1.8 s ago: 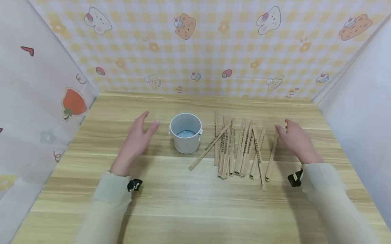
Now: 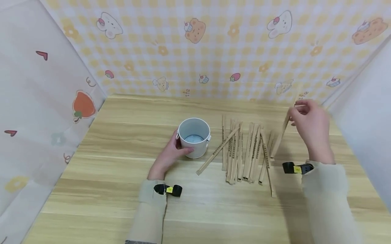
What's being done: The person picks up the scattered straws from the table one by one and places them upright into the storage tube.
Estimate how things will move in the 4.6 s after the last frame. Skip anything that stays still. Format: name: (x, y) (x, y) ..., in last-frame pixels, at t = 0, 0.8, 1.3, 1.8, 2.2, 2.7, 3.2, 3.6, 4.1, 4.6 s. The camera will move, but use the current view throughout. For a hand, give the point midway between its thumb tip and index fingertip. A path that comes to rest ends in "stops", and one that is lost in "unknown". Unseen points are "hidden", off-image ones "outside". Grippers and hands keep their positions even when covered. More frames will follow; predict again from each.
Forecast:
paper-wrapped straw: (286, 123) (239, 97) (211, 106) (195, 116) stops
right hand: (293, 105) (242, 90) (212, 98) (193, 111) (191, 116) (192, 117) (205, 113) (233, 116) (263, 124) (266, 135)

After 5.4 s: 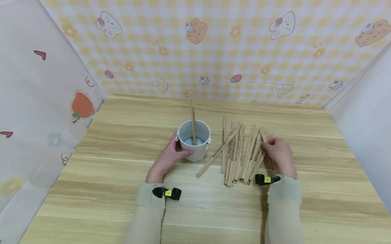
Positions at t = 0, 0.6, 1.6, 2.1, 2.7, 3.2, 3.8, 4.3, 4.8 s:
paper-wrapped straw: (271, 161) (273, 148) (242, 105) (217, 107) (202, 116) (195, 118) stops
right hand: (264, 146) (269, 125) (246, 94) (217, 98) (199, 113) (194, 117) (206, 115) (240, 117) (270, 122)

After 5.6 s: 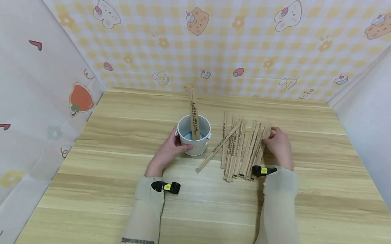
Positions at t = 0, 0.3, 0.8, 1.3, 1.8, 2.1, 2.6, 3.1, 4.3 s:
paper-wrapped straw: (261, 153) (265, 150) (266, 148) (269, 131) (253, 101) (248, 91) (224, 95) (204, 107) (198, 112)
right hand: (269, 134) (265, 134) (266, 135) (271, 113) (257, 93) (247, 86) (223, 91) (202, 102) (210, 107)

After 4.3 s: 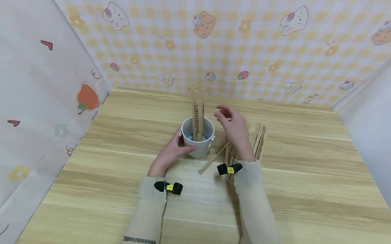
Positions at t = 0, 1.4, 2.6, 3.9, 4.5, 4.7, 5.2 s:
pair of paper-wrapped straws: (258, 152) (258, 152) (259, 152) (271, 109) (253, 96) (248, 95) (235, 97)
right hand: (214, 108) (271, 125) (262, 138) (277, 103) (257, 94) (252, 93) (239, 94)

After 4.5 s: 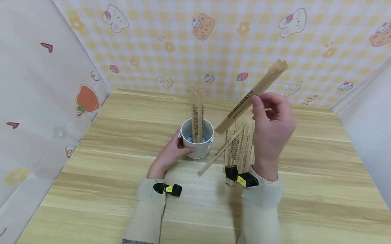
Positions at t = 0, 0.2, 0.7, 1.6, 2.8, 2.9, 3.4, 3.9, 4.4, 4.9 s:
pair of paper-wrapped straws: (251, 98) (246, 97) (234, 98) (211, 110) (202, 115) stops
right hand: (255, 96) (250, 95) (237, 95) (212, 104) (230, 110) (237, 111) (260, 125) (257, 135) (251, 141) (252, 142)

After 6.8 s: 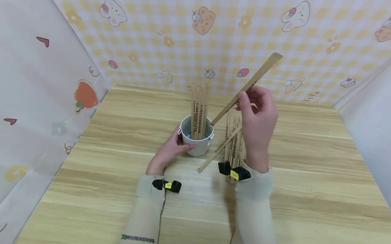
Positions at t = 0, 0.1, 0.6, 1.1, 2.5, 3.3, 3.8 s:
paper-wrapped straw: (246, 90) (242, 90) (225, 94) (211, 106) (204, 112) stops
right hand: (241, 90) (237, 90) (222, 95) (210, 103) (216, 112) (250, 123) (248, 133)

